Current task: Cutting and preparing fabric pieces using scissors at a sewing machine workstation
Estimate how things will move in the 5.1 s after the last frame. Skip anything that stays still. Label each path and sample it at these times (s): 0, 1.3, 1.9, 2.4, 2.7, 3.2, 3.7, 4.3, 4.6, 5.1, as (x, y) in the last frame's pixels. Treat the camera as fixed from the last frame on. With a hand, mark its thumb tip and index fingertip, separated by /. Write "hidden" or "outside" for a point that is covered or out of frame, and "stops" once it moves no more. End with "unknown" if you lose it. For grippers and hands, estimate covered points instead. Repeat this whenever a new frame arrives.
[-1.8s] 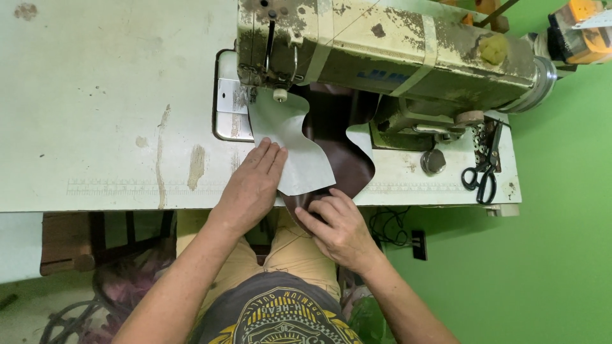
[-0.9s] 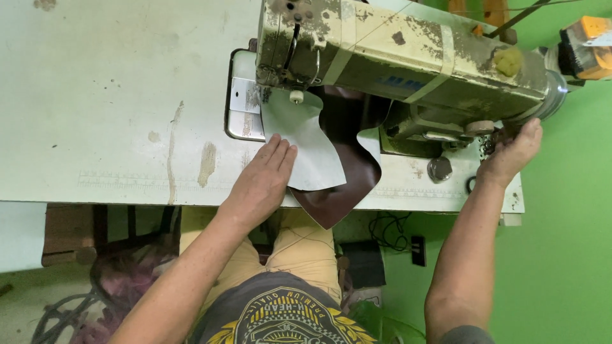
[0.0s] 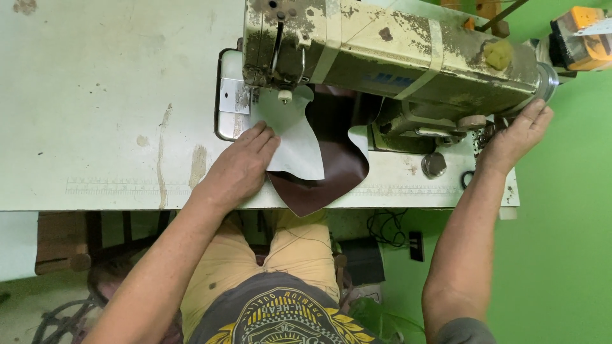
left hand: (255, 155)/(278, 138) (277, 162)/(276, 131) (291, 163)/(276, 146) (286, 169)/(282, 147) (303, 171)/(298, 162) (283, 161)/(291, 147) (302, 156)/(304, 142) (305, 158)/(306, 134) (294, 162)/(299, 137) (286, 165)/(298, 136)
right hand: (541, 104)/(526, 110) (555, 100)/(543, 94) (337, 177)/(341, 157) (326, 201)/(318, 192) (322, 205)/(317, 192) (309, 207)/(304, 197) (308, 210)/(303, 199) (304, 217)/(298, 205) (302, 214)/(297, 205) (562, 70)/(567, 72)

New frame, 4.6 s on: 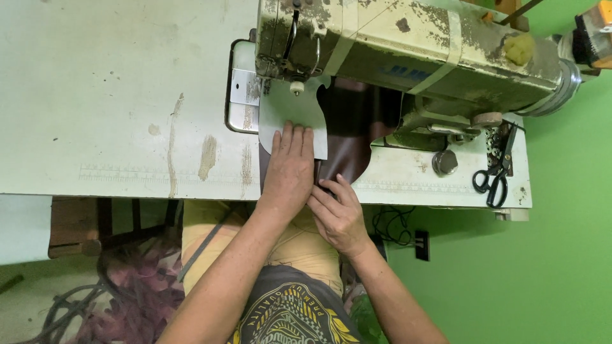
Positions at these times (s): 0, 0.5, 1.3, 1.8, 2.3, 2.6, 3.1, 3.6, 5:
black-handled scissors: (497, 171) (497, 171) (497, 171) (497, 171) (497, 171) (497, 171) (490, 160) (493, 157) (382, 132)
left hand: (303, 154)/(309, 129) (295, 157)/(308, 129) (296, 151)/(309, 127) (296, 144)/(310, 119) (295, 143)/(310, 120) (297, 140)/(309, 118) (291, 159)/(302, 140) (288, 153)/(277, 149) (301, 158)/(308, 158)
right hand: (310, 207)/(305, 198) (585, 66)/(590, 68) (569, 92)/(558, 91) (567, 96)/(558, 96) (546, 113)/(531, 97) (559, 106)/(540, 113) (480, 182)/(492, 190) (483, 184)/(498, 189) (408, 173)/(404, 171)

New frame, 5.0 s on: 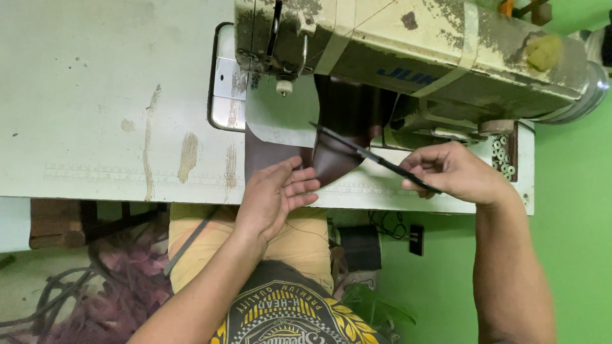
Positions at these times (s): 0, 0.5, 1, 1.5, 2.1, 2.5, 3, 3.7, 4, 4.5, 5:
black-handled scissors: (375, 159) (383, 157) (388, 144) (365, 160) (375, 146) (369, 151) (374, 144) (368, 157) (360, 156) (355, 153) (355, 153)
left hand: (290, 162)/(300, 160) (291, 157)/(302, 151) (292, 158)/(300, 150) (291, 158)/(300, 154) (289, 158)/(299, 153) (292, 151)/(303, 149) (306, 143)/(316, 153) (301, 152)/(306, 155) stops
right hand: (406, 183)/(401, 179) (407, 190)/(408, 179) (412, 179)/(413, 167) (392, 188)/(394, 177) (396, 178)/(404, 164) (398, 176)/(403, 165) (411, 169)/(407, 162) (409, 177)/(408, 174) (393, 177)/(395, 174) (388, 175)/(399, 169) (389, 173)/(397, 169)

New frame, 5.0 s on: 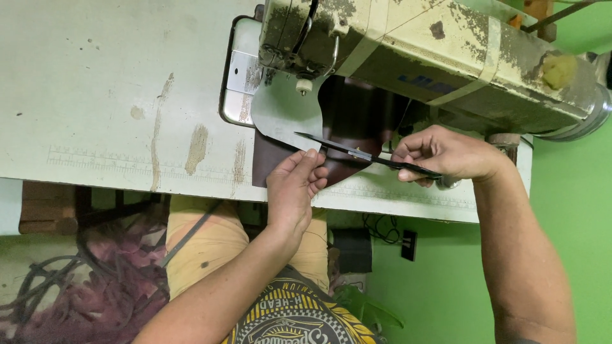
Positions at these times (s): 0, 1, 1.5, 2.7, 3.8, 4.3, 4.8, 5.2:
black-handled scissors: (366, 157) (344, 148) (328, 149) (298, 167) (268, 170) (263, 172) (278, 198) (489, 228)
narrow pale fabric strip: hidden (292, 140) (289, 142) (272, 150) (254, 153) (247, 155) (237, 221) hidden
left hand: (314, 151)/(314, 154) (316, 156)/(318, 159) (310, 162)/(312, 164) (290, 181)/(294, 180) (258, 192)/(263, 190) (247, 193)/(251, 191) (240, 259)/(238, 272) (259, 168)/(293, 140)
right hand: (398, 178)/(406, 174) (374, 169)/(383, 163) (359, 173)/(367, 168) (316, 193)/(323, 195) (271, 189)/(269, 198) (259, 191)/(261, 201) (269, 233)/(271, 227) (454, 229)/(455, 224)

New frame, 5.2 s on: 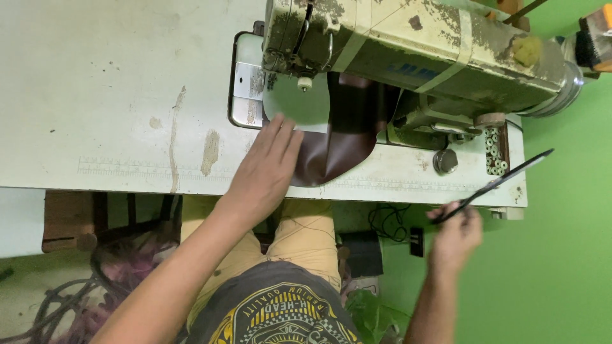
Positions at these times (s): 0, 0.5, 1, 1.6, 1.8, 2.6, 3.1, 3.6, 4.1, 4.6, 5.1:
brown leather piece with pale backing layer: (322, 125) (325, 124) (322, 123) (323, 122) (323, 121) (323, 118) (321, 116) (322, 113) stops
black-handled scissors: (485, 189) (504, 167) (493, 166) stops
sewing machine handwheel: (565, 90) (565, 90) (565, 88) (570, 83) (571, 78) (573, 77) (567, 79) (570, 79) (567, 84) stops
left hand: (270, 161)/(299, 131) (309, 135)/(305, 118) (297, 143)/(307, 112) (299, 145)/(308, 117) (297, 141)/(308, 116) (304, 124)/(308, 101) (302, 117)/(308, 94) (311, 114)/(302, 139) (305, 106)/(312, 93) (309, 115)/(313, 112) (297, 122)/(308, 112)
right hand: (456, 206)/(457, 202) (491, 188)/(494, 197) (593, 55)/(577, 64) (556, 107)/(542, 88) (582, 87)/(564, 98) (582, 84)/(568, 92) (582, 82)/(571, 84) (568, 101)/(553, 99) (527, 120)/(538, 114) (309, 163)/(313, 146) (350, 159)/(345, 155)

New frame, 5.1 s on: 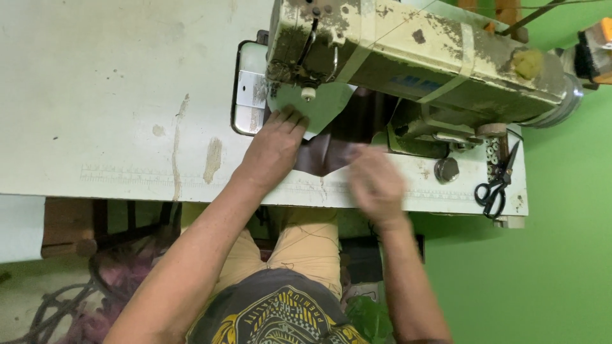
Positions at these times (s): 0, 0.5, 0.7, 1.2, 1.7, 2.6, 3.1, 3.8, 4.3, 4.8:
left hand: (297, 133)/(308, 122) (291, 135)/(307, 117) (294, 135)/(309, 118) (297, 131)/(308, 117) (289, 127)/(306, 113) (293, 132)/(303, 124) (276, 143)/(291, 133) (282, 143)/(294, 130) (270, 140)/(294, 130) (281, 135)/(295, 120)
right hand: (349, 170)/(344, 166) (595, 82)/(578, 93) (581, 95)/(566, 104) (578, 95)/(566, 98) (580, 93)/(567, 93) (309, 167)/(304, 157) (318, 160)/(313, 153) (480, 140)/(467, 140) (582, 76)/(574, 93) (572, 87)/(572, 77)

